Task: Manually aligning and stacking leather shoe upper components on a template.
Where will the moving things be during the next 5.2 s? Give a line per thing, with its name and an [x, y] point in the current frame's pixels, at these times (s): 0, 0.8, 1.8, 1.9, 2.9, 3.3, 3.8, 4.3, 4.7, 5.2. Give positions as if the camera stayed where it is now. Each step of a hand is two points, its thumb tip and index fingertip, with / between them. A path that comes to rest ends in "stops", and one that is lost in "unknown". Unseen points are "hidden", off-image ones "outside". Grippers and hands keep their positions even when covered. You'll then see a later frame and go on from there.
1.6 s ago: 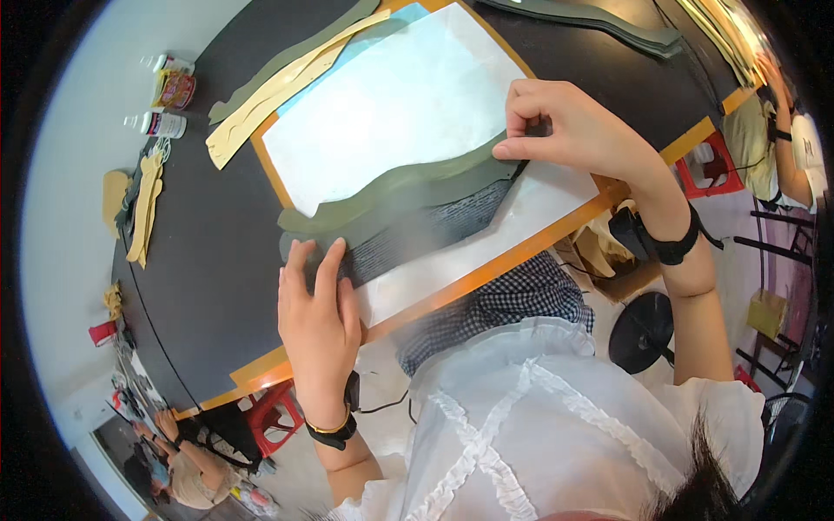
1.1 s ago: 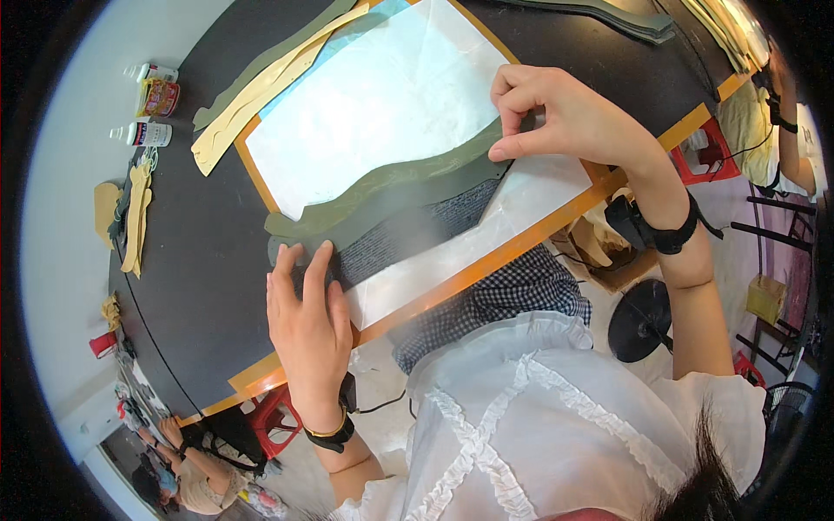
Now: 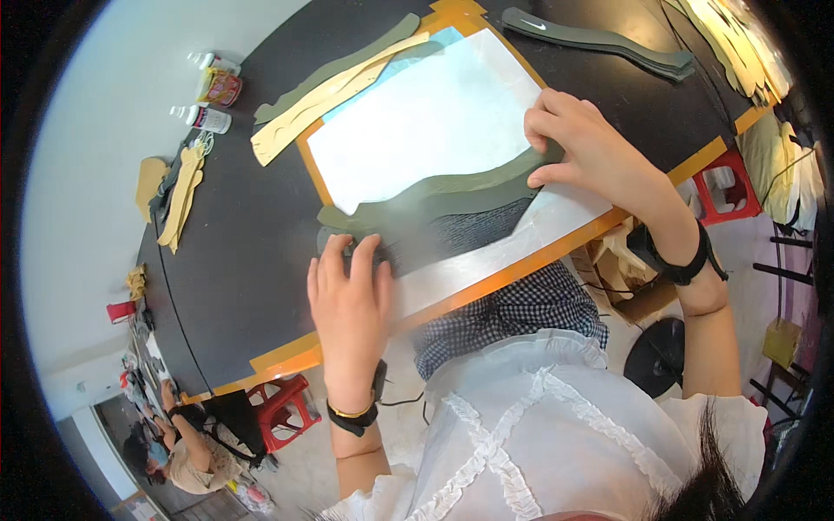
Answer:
green and dark mesh shoe panel: [437, 227] [437, 227] [504, 211] [505, 212] [501, 221] [472, 227] [307, 304] [169, 315] stops
dark green strip with white logo: [433, 211] [432, 202] [525, 180] [526, 180] [526, 185] [520, 178] [333, 248] [194, 273] stops
green and dark mesh shoe panel: [332, 70] [332, 70] [332, 70] [332, 70] [332, 70] [332, 70] [332, 70] [332, 70] [363, 52] [296, 77]
tan backing paper: [323, 99] [323, 99] [323, 99] [323, 99] [323, 99] [323, 99] [323, 99] [323, 99] [368, 68] [332, 102]
left hand: [377, 268]/[370, 238] [425, 252]/[427, 215] [501, 193]/[508, 173] [503, 187]/[510, 169] [510, 186]/[508, 167] [506, 184]/[497, 154] [389, 220]/[379, 188] [283, 102]/[284, 93] [357, 64]/[348, 51] [344, 43]/[338, 30]
right hand: [533, 173]/[553, 150] [469, 249]/[456, 200] [540, 172]/[559, 167] [540, 172]/[558, 167] [548, 176]/[565, 166] [555, 160]/[559, 140] [570, 129]/[568, 125] [581, 133]/[574, 121] [585, 131]/[579, 124] [585, 106]/[596, 60]

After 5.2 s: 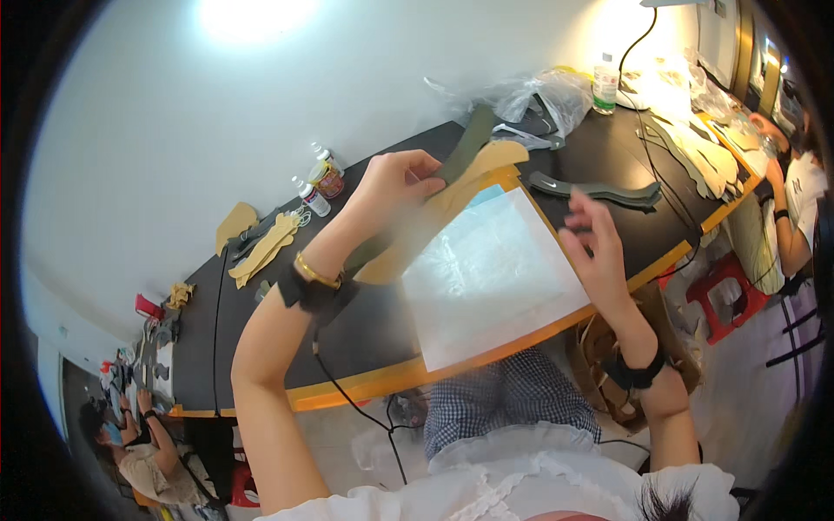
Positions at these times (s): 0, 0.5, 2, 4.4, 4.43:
green and dark mesh shoe panel: [424, 195] [468, 242] [344, 152] [478, 306] [477, 307]
tan backing paper: [437, 212] [501, 279] [558, 218] hidden hidden
dark green strip with white logo: hidden hidden hidden [480, 170] [464, 178]
left hand: [440, 185]/[436, 176] [477, 176]/[486, 193] [303, 167]/[296, 148] [412, 204]/[405, 172] [393, 218]/[387, 187]
right hand: [564, 231]/[570, 202] [528, 181]/[545, 198] [663, 259]/[665, 279] [530, 301]/[528, 283] [527, 304]/[524, 286]

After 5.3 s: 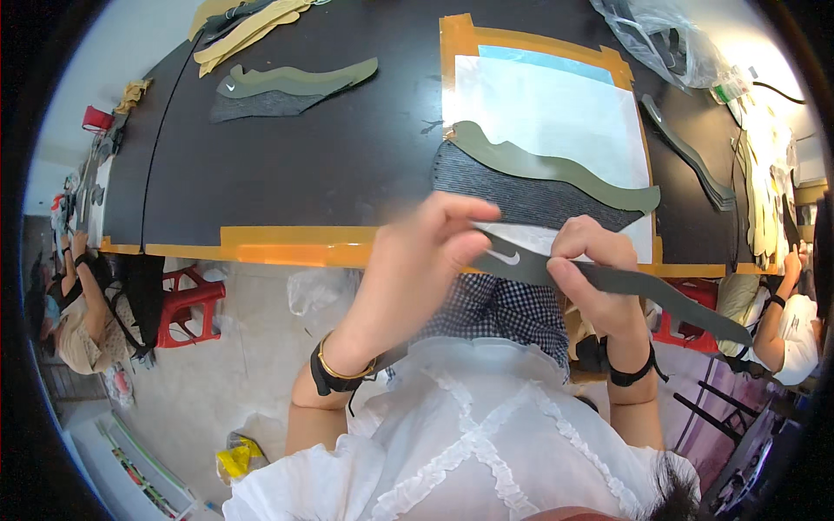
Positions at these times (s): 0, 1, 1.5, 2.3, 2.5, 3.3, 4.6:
dark green strip with white logo: [599, 276] [575, 197] [572, 197] [568, 191] [571, 192] [582, 188] [573, 193]
right hand: [555, 257]/[562, 261] [528, 184]/[540, 202] [521, 186]/[538, 202] [520, 189]/[534, 198] [521, 194]/[535, 201] [540, 171]/[552, 189] [519, 195]/[536, 201]

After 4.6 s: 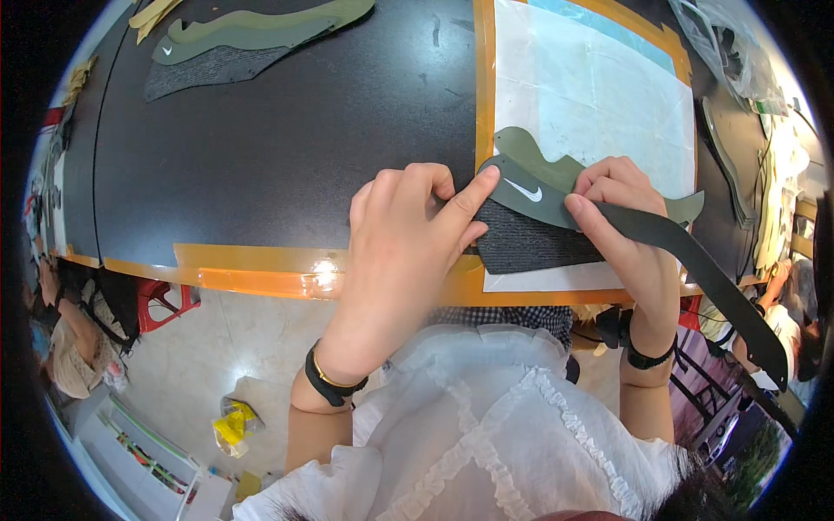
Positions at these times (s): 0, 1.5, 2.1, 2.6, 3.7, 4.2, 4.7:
green and dark mesh shoe panel: [550, 231] [550, 231] [550, 231] [550, 231] [570, 227] [591, 225] [602, 210]
dark green strip with white logo: [642, 225] [655, 223] [639, 229] [637, 230] [633, 216] [633, 187] [617, 194]
left hand: [470, 233]/[496, 174] [473, 229]/[460, 193] [473, 231]/[461, 189] [474, 231]/[498, 173] [494, 213]/[510, 163] [497, 212]/[513, 173] [490, 222]/[508, 173]
right hand: [575, 206]/[590, 214] [617, 186]/[608, 208] [582, 197]/[589, 215] [581, 198]/[588, 220] [573, 204]/[577, 200] [609, 181]/[617, 181] [682, 211]/[684, 205]

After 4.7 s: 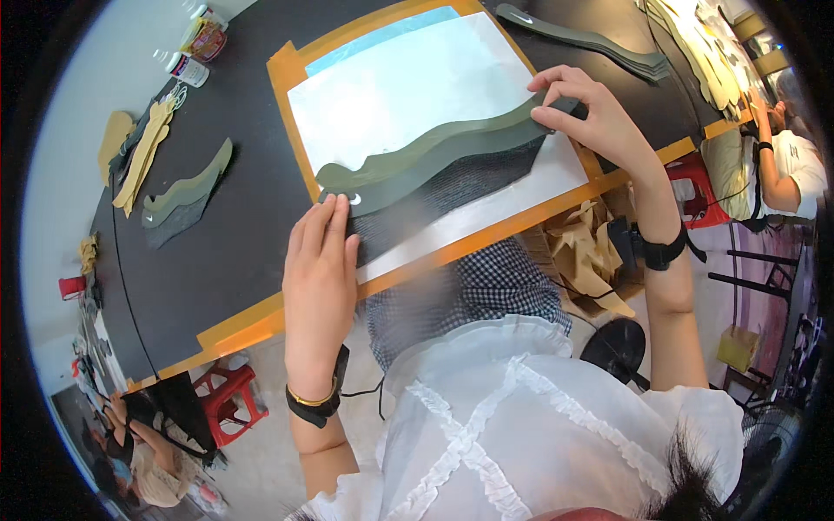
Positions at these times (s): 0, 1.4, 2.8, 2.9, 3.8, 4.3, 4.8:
green and dark mesh shoe panel: [443, 180] [443, 180] [443, 180] [443, 180] [423, 155] [149, 193] [149, 193]
dark green strip with white logo: [443, 154] [447, 164] [445, 161] [445, 161] [422, 149] [157, 196] [157, 196]
right hand: [536, 116]/[546, 109] [539, 137]/[557, 124] [486, 205]/[465, 157] [493, 201]/[473, 154] [580, 119]/[573, 91] [573, 126]/[565, 107] [710, 107]/[707, 94]

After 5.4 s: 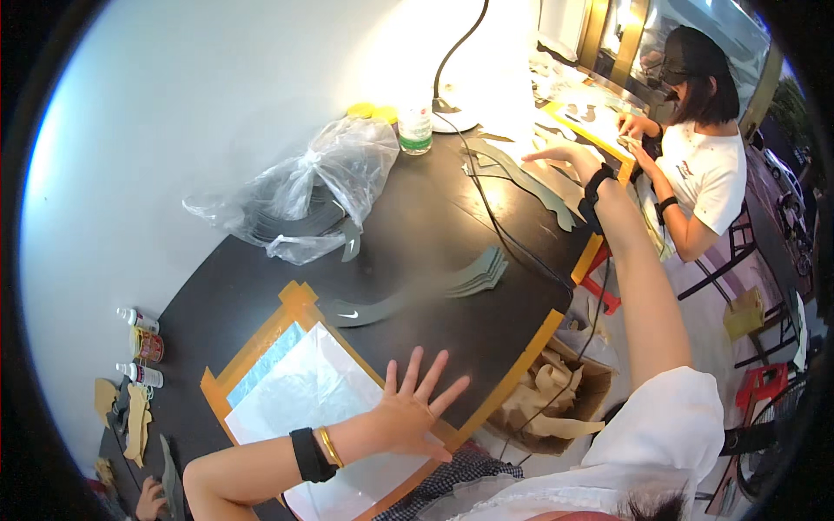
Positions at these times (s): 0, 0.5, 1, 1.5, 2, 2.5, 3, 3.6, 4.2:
stack of paper-backed green shoe panels: [534, 172] [553, 184] [584, 200] [593, 200] [598, 177] [516, 247] [232, 428] [265, 386] [267, 393]
right hand: [537, 162]/[531, 152] [558, 167]/[557, 138] [587, 184]/[589, 159] [606, 185]/[599, 173] [606, 157]/[597, 141] [466, 129]/[439, 108] [253, 363]/[250, 334] [417, 432]/[403, 420] [428, 459]/[415, 452]

